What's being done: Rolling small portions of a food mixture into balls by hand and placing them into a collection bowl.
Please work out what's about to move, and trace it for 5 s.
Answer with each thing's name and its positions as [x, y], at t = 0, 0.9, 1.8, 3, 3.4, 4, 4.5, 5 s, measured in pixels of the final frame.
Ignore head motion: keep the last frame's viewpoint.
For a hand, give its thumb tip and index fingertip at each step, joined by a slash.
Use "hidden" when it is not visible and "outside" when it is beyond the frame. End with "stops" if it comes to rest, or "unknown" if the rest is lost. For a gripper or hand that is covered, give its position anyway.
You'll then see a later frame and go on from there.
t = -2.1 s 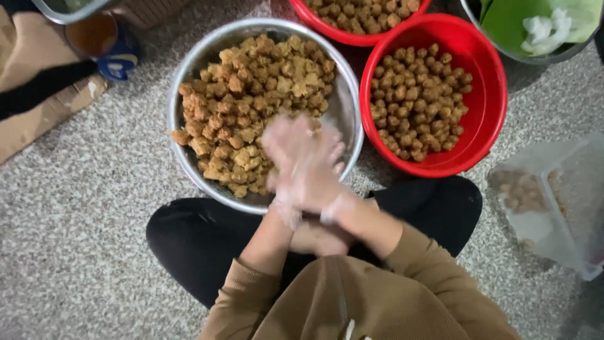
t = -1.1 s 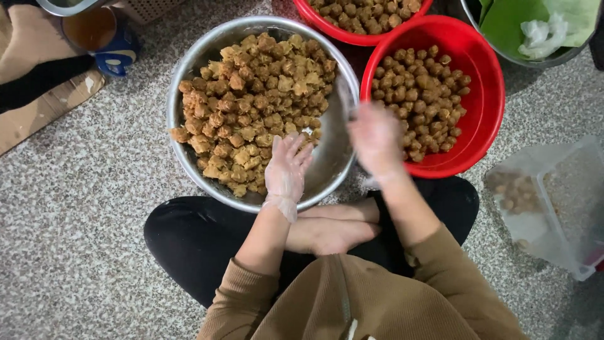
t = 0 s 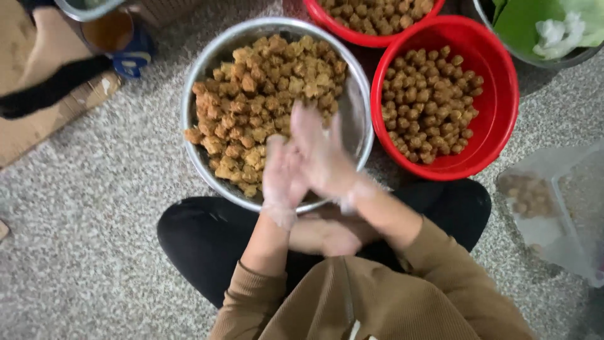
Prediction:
left hand: [272, 138]/[309, 128] [284, 141]/[300, 124] [296, 144]/[323, 135] [270, 179]/[300, 124] [286, 146]/[318, 128] [264, 141]/[289, 126] [273, 148]/[289, 125] [307, 142]/[317, 138]
right hand: [285, 156]/[288, 111] [280, 182]/[277, 122] [332, 152]/[335, 138] [266, 159]/[274, 107] [264, 212]/[262, 140] [278, 174]/[281, 121] [280, 163]/[281, 120] [331, 139]/[327, 114]

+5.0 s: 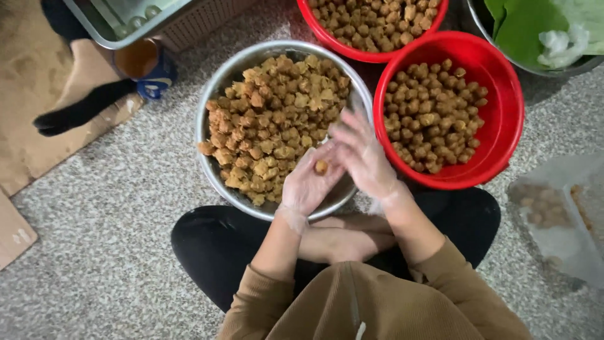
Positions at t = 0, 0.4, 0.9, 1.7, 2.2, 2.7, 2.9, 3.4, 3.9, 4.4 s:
brown food ball: [321, 167] [391, 128] hidden hidden hidden hidden hidden hidden hidden hidden
left hand: [310, 155]/[319, 152] [291, 147]/[315, 142] [287, 151]/[305, 150] [282, 156]/[309, 140] [292, 189]/[304, 140] [287, 143]/[309, 136] [258, 153]/[276, 130] [287, 142]/[310, 133] [288, 144]/[310, 137] [277, 147]/[298, 137]
right hand: [332, 152]/[327, 128] [377, 134]/[384, 127] [326, 140]/[333, 138] [293, 169]/[297, 146] [290, 160]/[322, 132] [309, 193]/[331, 134] [280, 157]/[292, 144] [422, 114]/[427, 117] [336, 158]/[337, 158] [323, 172]/[333, 161]

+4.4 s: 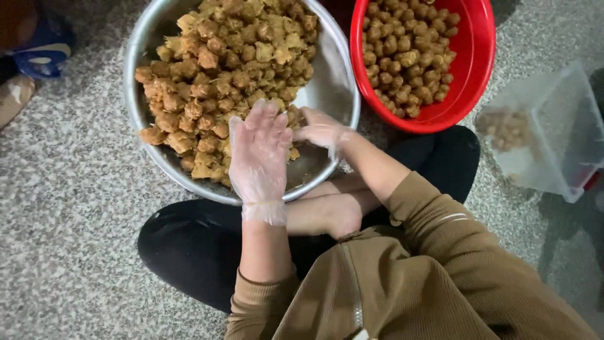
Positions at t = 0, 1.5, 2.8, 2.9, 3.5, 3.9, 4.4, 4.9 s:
brown food ball: hidden hidden [295, 154] [295, 155] [291, 160] [291, 160] [298, 166] [296, 167]
left hand: [233, 122]/[257, 105] [250, 132]/[280, 102] [283, 137]/[297, 116] [284, 135]/[299, 114] [277, 142]/[289, 113] [275, 138]/[293, 113] [282, 142]/[293, 110] [274, 139]/[281, 113]
right hand: [288, 138]/[295, 122] [245, 211]/[226, 143] [318, 125]/[283, 82] [303, 149]/[296, 109] [294, 169]/[288, 147] [300, 158]/[295, 141] [298, 168]/[291, 146] [297, 180]/[290, 149]

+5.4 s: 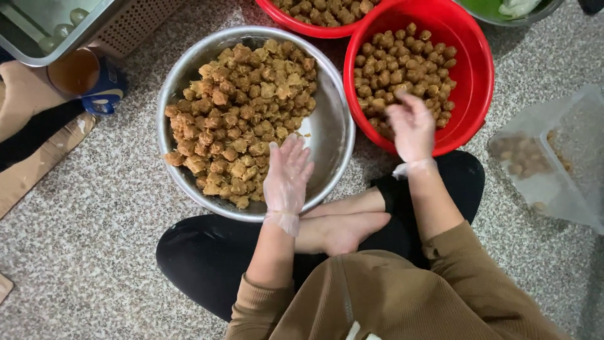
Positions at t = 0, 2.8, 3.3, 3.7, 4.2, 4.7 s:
left hand: [266, 146]/[289, 137] [294, 151]/[302, 136] [277, 146]/[300, 133] [241, 139]/[261, 127] [260, 141]/[284, 134] [261, 151]/[282, 144]
right hand: [388, 110]/[396, 97] [268, 158]/[263, 112] [307, 161]/[307, 139] [317, 139]/[318, 132] [283, 172]/[290, 148] [246, 141]/[249, 93]

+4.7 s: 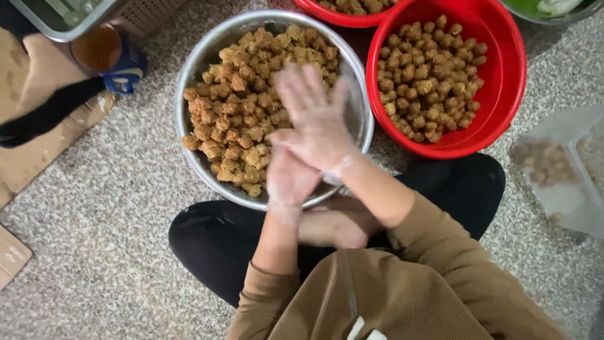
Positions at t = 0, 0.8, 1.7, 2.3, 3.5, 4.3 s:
brown food ball: hidden hidden [316, 159] [405, 103] hidden hidden
left hand: [277, 145]/[298, 139] [276, 142]/[295, 120] [301, 146]/[313, 138] [294, 139]/[312, 132] [272, 154]/[307, 125] [305, 127]/[342, 126]
right hand: [264, 134]/[270, 85] [277, 173]/[280, 134] [315, 143]/[316, 107] [378, 112]/[396, 99] [283, 217]/[272, 149] [265, 204]/[253, 151]

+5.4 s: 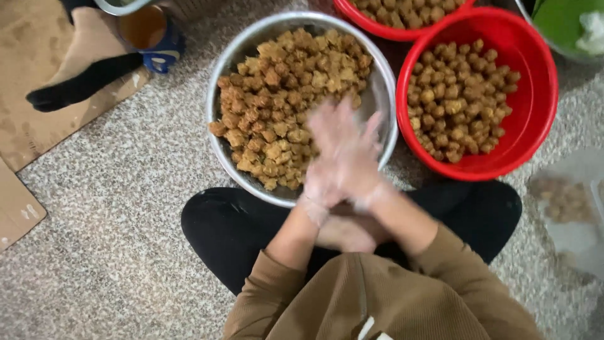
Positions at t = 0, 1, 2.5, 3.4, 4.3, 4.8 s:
left hand: [327, 151]/[346, 129] [292, 133]/[309, 127] [285, 148]/[317, 133] [330, 151]/[345, 139] [295, 130]/[310, 128] [299, 134]/[314, 131]
right hand: [321, 158]/[314, 115] [342, 155]/[342, 151] [311, 166]/[311, 122] [336, 178]/[337, 145] [338, 137]/[338, 132] [333, 154]/[333, 143]

